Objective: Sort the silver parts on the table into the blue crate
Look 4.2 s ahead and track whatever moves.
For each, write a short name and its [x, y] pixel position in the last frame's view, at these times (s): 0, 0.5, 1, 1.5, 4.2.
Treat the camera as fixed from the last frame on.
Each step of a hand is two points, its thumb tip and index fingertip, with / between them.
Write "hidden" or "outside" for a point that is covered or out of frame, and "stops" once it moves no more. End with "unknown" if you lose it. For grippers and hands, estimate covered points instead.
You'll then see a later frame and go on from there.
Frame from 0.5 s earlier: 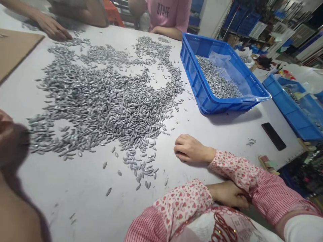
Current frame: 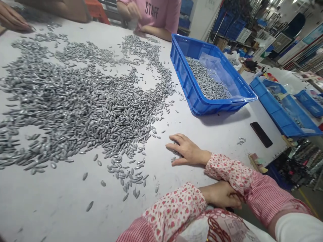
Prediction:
small bunch of silver oval parts: [175, 158] [179, 149] [183, 145] [182, 146] [199, 93]
left hand: [240, 208]/[245, 208] [240, 208]/[245, 209] [241, 211]/[247, 208] [241, 209]/[247, 206] [241, 199]/[237, 198]
right hand: [172, 167]/[169, 147] [175, 130]/[179, 136] [194, 123]/[183, 133] [191, 147]/[189, 134] [191, 86]/[196, 97]

